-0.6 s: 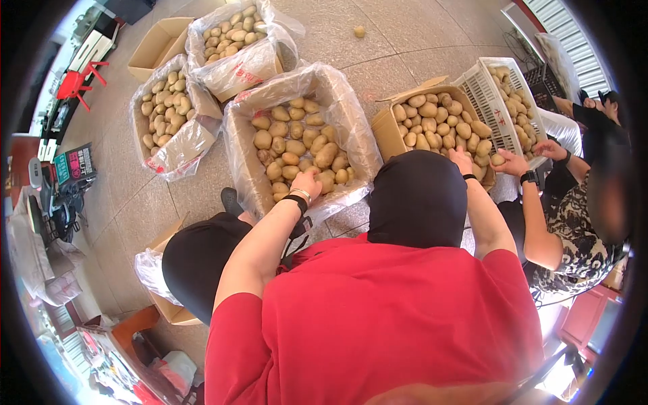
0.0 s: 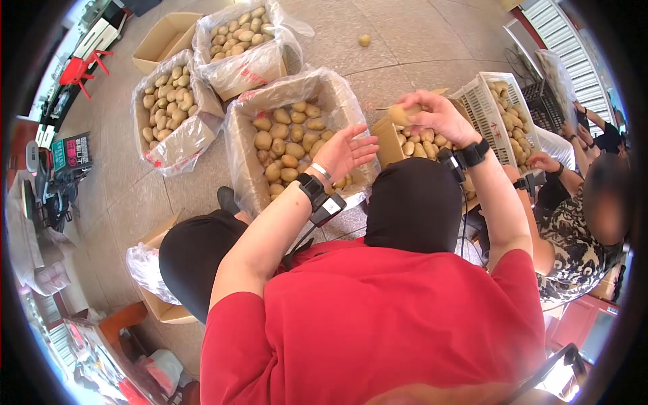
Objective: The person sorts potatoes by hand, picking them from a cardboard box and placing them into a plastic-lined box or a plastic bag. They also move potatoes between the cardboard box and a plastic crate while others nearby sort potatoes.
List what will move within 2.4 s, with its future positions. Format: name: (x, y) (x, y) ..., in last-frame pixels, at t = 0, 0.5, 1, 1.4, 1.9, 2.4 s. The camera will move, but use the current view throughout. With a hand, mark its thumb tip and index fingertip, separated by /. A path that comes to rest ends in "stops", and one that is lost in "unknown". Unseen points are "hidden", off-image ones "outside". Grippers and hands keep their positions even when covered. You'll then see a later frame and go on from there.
yellow-brown potato: (401, 114) (314, 155) hidden hidden hidden hidden
left hand: (351, 126)/(366, 130) (308, 142)/(314, 143) (283, 147)/(278, 143) (319, 187)/(316, 181) (308, 167)/(305, 162) (236, 125)/(239, 122)
right hand: (415, 117)/(407, 108) (414, 121)/(403, 114) (427, 196)/(425, 191) (418, 213)/(420, 215) stops

